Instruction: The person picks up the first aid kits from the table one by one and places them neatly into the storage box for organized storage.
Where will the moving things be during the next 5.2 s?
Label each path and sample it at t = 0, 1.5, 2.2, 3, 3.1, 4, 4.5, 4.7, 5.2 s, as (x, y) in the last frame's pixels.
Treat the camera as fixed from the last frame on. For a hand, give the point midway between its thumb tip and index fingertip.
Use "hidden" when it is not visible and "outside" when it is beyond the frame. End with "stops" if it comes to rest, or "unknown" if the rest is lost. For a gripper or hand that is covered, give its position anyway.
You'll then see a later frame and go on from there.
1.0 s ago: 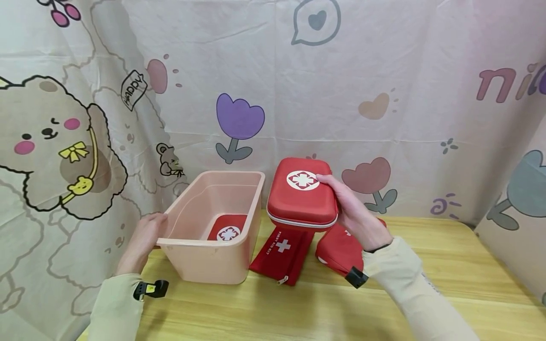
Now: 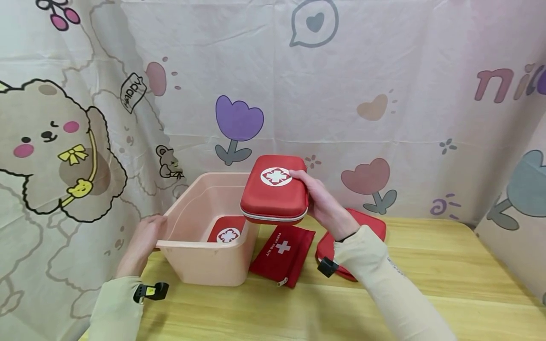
red hard-shell first aid case with round white emblem: (276, 188) (244, 187) (233, 187) (225, 191) (224, 192) (217, 207) (216, 213) (212, 217) (217, 227)
right hand: (283, 174) (251, 174) (240, 173) (229, 175) (229, 177) (214, 191) (210, 203) (206, 207) (210, 208)

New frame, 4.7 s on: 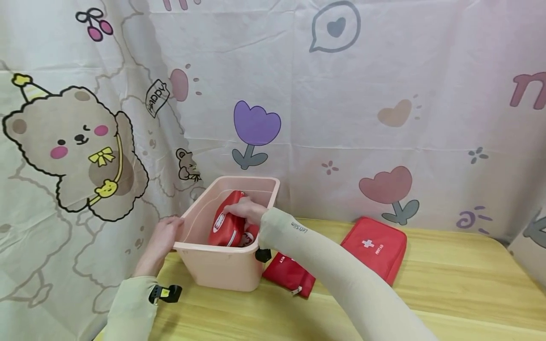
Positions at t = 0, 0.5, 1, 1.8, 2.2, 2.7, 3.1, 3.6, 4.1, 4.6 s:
right hand: (222, 210) (226, 211) (223, 206) (242, 207) (258, 206) unknown

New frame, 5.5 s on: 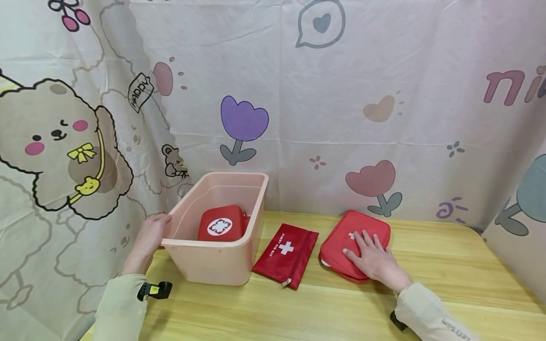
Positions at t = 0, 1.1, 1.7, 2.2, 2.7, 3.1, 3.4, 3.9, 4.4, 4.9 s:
right hand: (346, 245) (350, 250) (354, 251) (366, 239) (366, 245) (366, 246) (364, 248) (365, 244) (361, 247) (358, 240)

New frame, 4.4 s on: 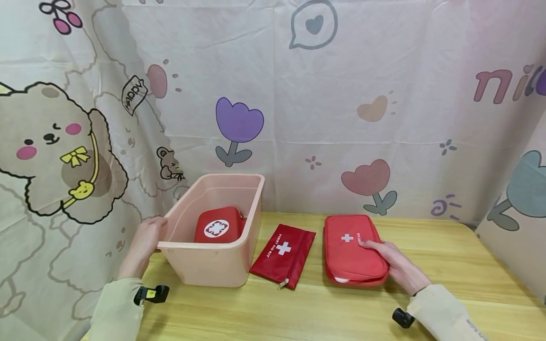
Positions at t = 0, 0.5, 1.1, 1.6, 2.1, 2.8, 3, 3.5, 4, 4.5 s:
large soft red first aid bag: (354, 248) (350, 243) (344, 233) (336, 223) (327, 214) (315, 205) (313, 203) (300, 197) (291, 194) (279, 193)
right hand: (358, 245) (355, 239) (350, 228) (342, 217) (334, 207) (323, 196) (320, 194) (308, 188) (300, 186) (289, 185)

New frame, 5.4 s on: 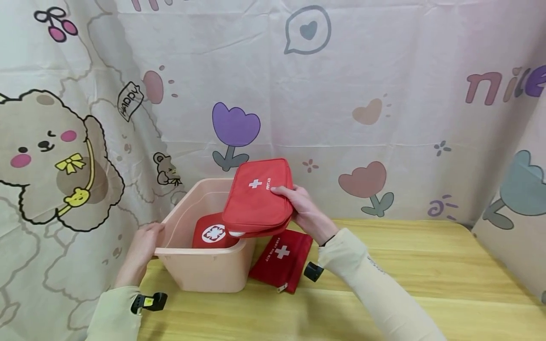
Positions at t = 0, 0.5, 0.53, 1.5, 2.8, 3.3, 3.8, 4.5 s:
large soft red first aid bag: (258, 196) (249, 194) (249, 194) (226, 196) (210, 212) (212, 218) (218, 221) (218, 221)
right hand: (270, 186) (260, 183) (259, 183) (233, 185) (211, 197) (216, 207) (211, 205) unknown

